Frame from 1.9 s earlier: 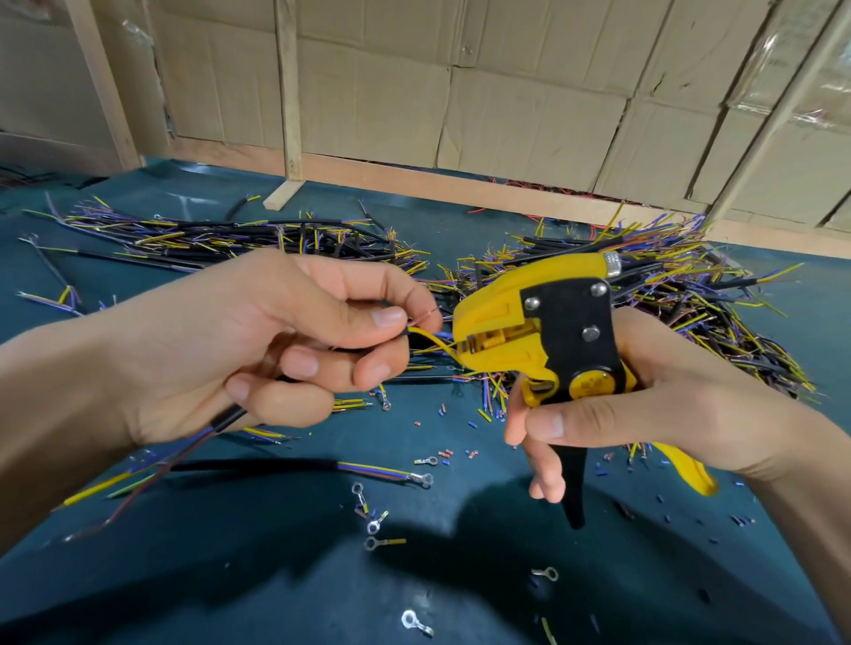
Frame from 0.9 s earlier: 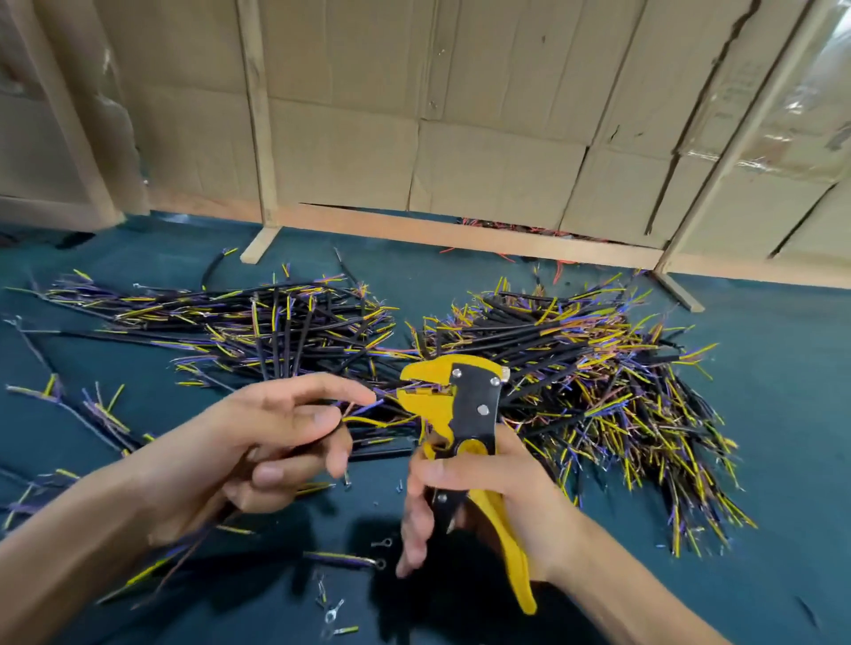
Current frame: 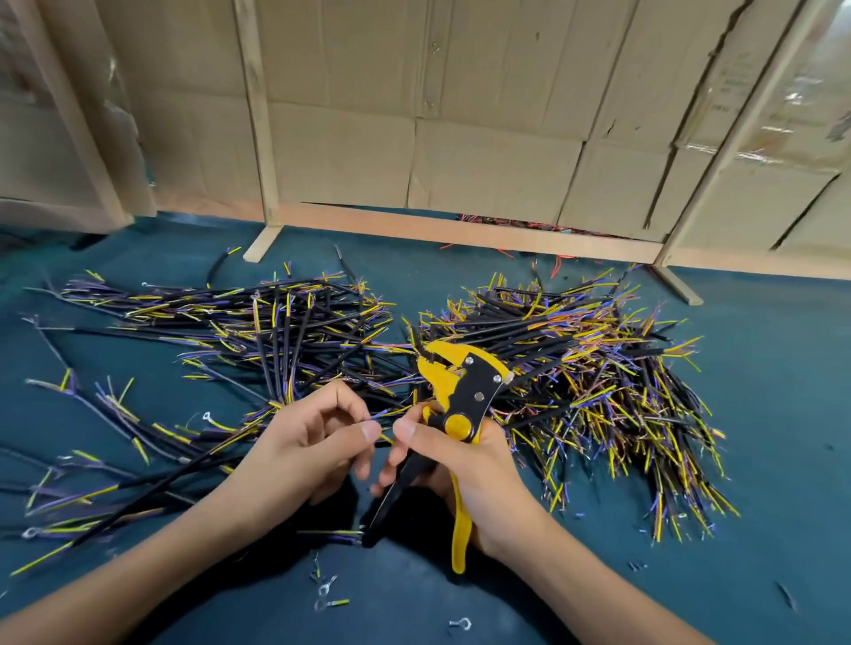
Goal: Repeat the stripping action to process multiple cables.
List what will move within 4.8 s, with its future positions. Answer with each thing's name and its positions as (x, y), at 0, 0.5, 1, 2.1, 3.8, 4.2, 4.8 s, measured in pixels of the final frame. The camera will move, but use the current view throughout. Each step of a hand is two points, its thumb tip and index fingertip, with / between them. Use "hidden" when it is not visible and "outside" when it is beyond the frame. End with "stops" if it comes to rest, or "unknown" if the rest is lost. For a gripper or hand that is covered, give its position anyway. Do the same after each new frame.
yellow and black wire stripper: (456, 419) (437, 437) (433, 449) (440, 438) (443, 420) (479, 407) (533, 386)
black cable with colored wires: (312, 452) (311, 447) (304, 436) (294, 436) (306, 441) hidden hidden
left hand: (382, 427)/(361, 433) (352, 428)/(350, 414) (330, 400)/(327, 395) (328, 398)/(339, 367) (347, 420)/(353, 404) (295, 387)/(302, 361) (298, 393)/(300, 390)
right hand: (388, 428)/(394, 430) (384, 476)/(391, 488) (381, 492)/(387, 502) (390, 466)/(401, 486) (385, 424)/(364, 396) unknown

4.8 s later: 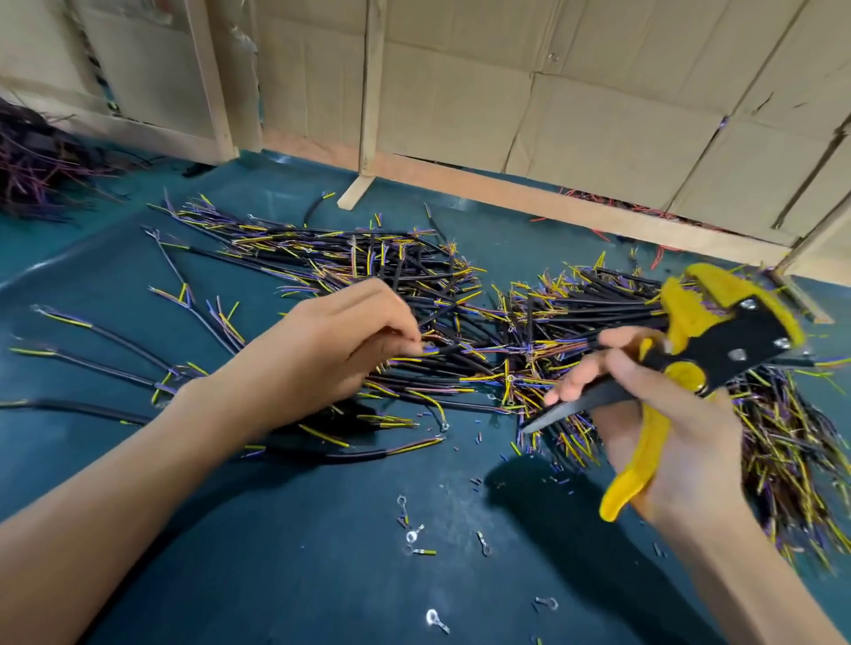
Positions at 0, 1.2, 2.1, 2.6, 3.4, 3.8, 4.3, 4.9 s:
yellow and black wire stripper: (685, 370) (553, 418) (562, 401) (560, 400) (554, 397) (558, 395) (577, 388) (605, 385)
black cable with colored wires: (406, 346) (484, 416) (372, 300) (372, 299) (372, 299) hidden hidden hidden
black cable with colored wires: hidden hidden hidden hidden (305, 394) (333, 332) (426, 272) (435, 366)
left hand: (409, 337)/(410, 333) (482, 363)/(489, 336) (378, 287)/(353, 283) (374, 293)/(363, 306) (308, 425)/(340, 361) (362, 339)/(363, 344) (441, 267)/(469, 277) (472, 337)/(512, 308)
right hand: (608, 364)/(597, 347) (472, 446)/(476, 425) (498, 410)/(480, 403) (496, 408)/(477, 401) (502, 401)/(475, 391) (509, 395)/(479, 386) (521, 387)/(495, 376) (542, 374)/(523, 365)

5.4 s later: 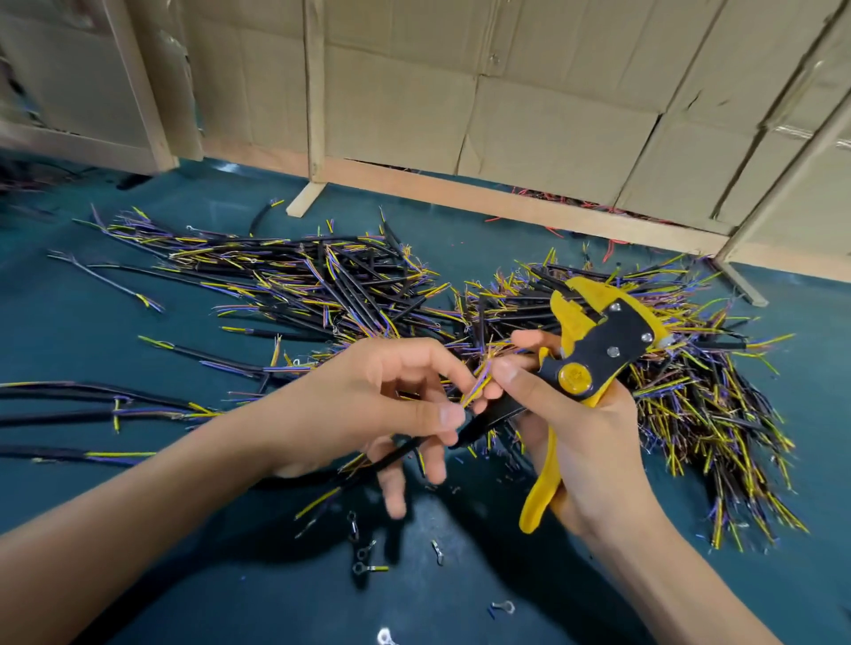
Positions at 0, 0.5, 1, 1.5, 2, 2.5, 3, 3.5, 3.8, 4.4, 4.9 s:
yellow and black wire stripper: (578, 374) (553, 375) (549, 378) (542, 357) (507, 374) (510, 382) (527, 373) (525, 373) (533, 367) (527, 367) (522, 374)
black cable with colored wires: (399, 452) (399, 399) (400, 413) (375, 365) (378, 320) (381, 325) (388, 333) (373, 357) (372, 352) (368, 368) (362, 374)
left hand: (464, 421)/(473, 403) (439, 360)/(456, 344) (449, 368)/(472, 343) (388, 340)/(418, 320) (379, 331)/(415, 304) (387, 339)/(427, 309) (391, 354)/(437, 306) (390, 357)/(444, 314) (389, 350)/(444, 315) (371, 338)/(419, 317) (366, 330)/(414, 326)
right hand: (503, 375)/(513, 345) (477, 380)/(484, 357) (477, 384)/(478, 362) (494, 370)/(479, 352) (470, 386)/(436, 394) (474, 397)/(439, 420) (494, 387)/(459, 416) (497, 400)/(464, 427) (489, 381)/(469, 412) (480, 386)/(454, 412) (477, 397)/(454, 421)

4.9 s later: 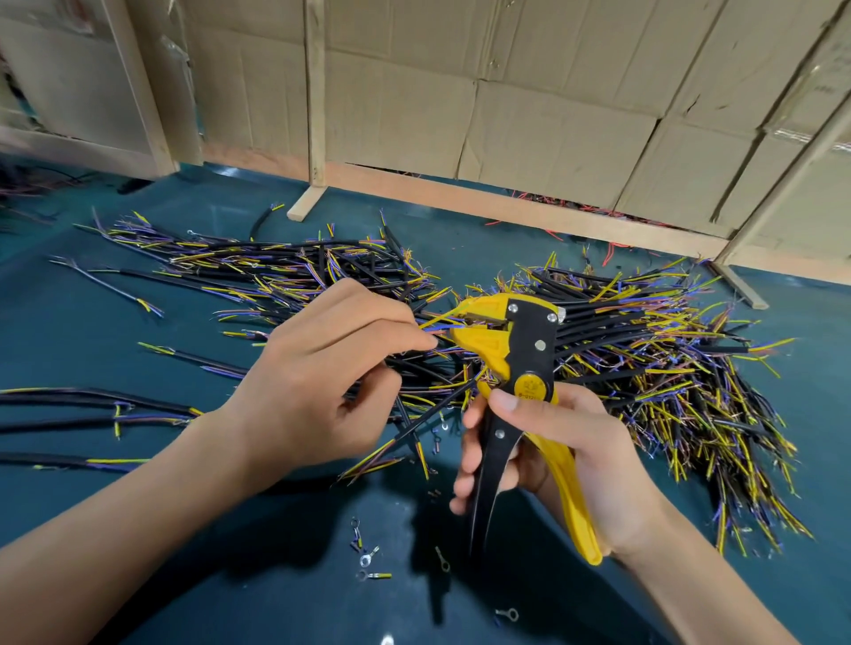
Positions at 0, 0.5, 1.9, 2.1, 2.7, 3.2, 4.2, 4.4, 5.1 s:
yellow and black wire stripper: (527, 379) (519, 387) (711, 330) (699, 330) (636, 344) (563, 372) (552, 373) (548, 374) (540, 389)
black cable with colored wires: hidden hidden (402, 398) (408, 362) (382, 296) (367, 291) (421, 291) (418, 304) (378, 333)
left hand: (369, 336)/(417, 331) (375, 332)/(418, 334) (395, 398)/(396, 392) (375, 352)/(403, 347) (367, 286)/(417, 272) (385, 282)/(403, 251) (431, 344)/(427, 304) (434, 355)/(428, 311) (448, 367)/(432, 327)
right hand: (482, 403)/(459, 426) (475, 414)/(463, 442) (624, 336)/(651, 303) (612, 343)/(629, 306) (564, 357)/(598, 300) (505, 395)/(517, 340) (473, 398)/(495, 354) (479, 396)/(500, 356) (478, 396)/(493, 368)

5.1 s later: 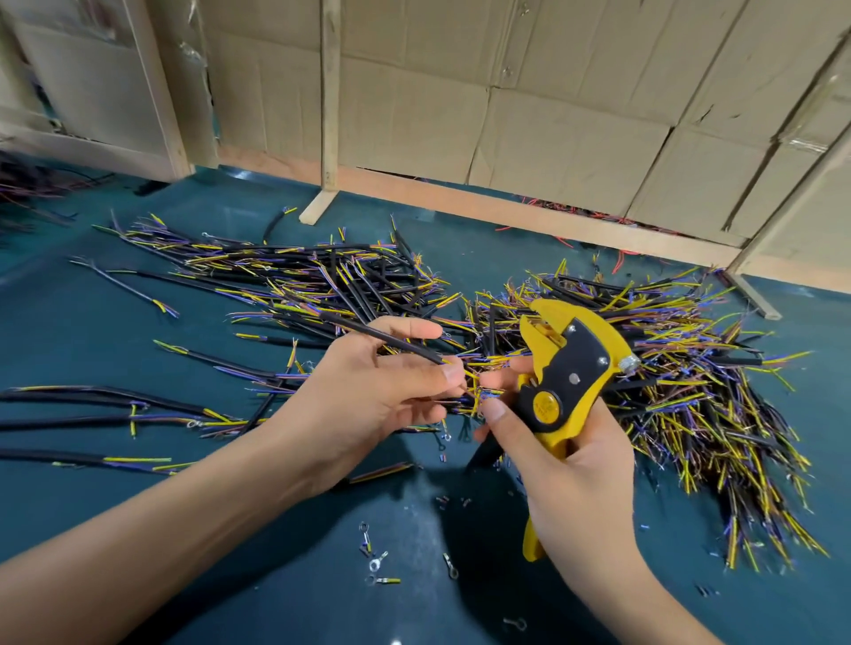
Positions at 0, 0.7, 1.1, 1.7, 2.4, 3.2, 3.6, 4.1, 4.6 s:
yellow and black wire stripper: (552, 399) (581, 387) (545, 416) (532, 429) (551, 438) (535, 443) (530, 435) (632, 384) (654, 384)
black cable with colored wires: (392, 340) (409, 341) (396, 299) (383, 285) (376, 294) (360, 317) (350, 306) hidden hidden
black cable with ring terminal: (367, 432) (367, 432) (367, 432) (367, 432) (367, 432) (367, 432) (367, 432) (354, 430) (395, 387)
left hand: (460, 375)/(443, 334) (464, 419)/(468, 359) (446, 340)/(444, 298) (449, 343)/(434, 292) (446, 332)/(424, 302) (457, 341)/(425, 336) (446, 327)/(416, 322) (413, 430)/(407, 394) (425, 336)/(424, 347)
right hand: (489, 404)/(504, 376) (520, 390)/(533, 364) (494, 428)/(480, 397) (477, 448)/(466, 424) (493, 442)/(492, 449) (461, 446)/(469, 448) (454, 442)/(448, 415) (562, 359)/(565, 360) (587, 362)/(587, 339)

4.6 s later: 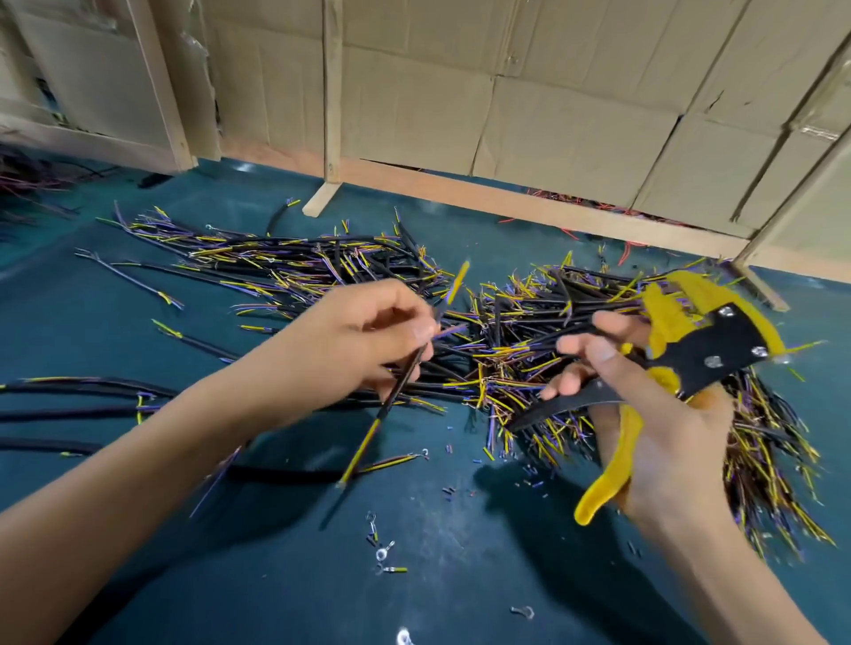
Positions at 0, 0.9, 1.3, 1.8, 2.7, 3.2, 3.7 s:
yellow and black wire stripper: (665, 374) (558, 407) (581, 390) (568, 393) (570, 394) (514, 300) (547, 335)
black cable with ring terminal: (403, 376) (428, 347) (448, 413) stops
black cable with ring terminal: (299, 476) (299, 476) (301, 483) (384, 336) (453, 349) (394, 328) (383, 440)
left hand: (432, 326)/(431, 338) (400, 294)/(401, 275) (376, 509)/(381, 458) (403, 275)/(400, 282) (424, 348)/(418, 330) (399, 348)/(405, 340) (437, 400)/(461, 371)
right hand: (596, 352)/(596, 329) (479, 408)/(489, 390) (533, 373)/(525, 360) (513, 390)/(508, 379) (499, 400)/(510, 382) (464, 274)/(462, 288) (470, 335)/(496, 323)

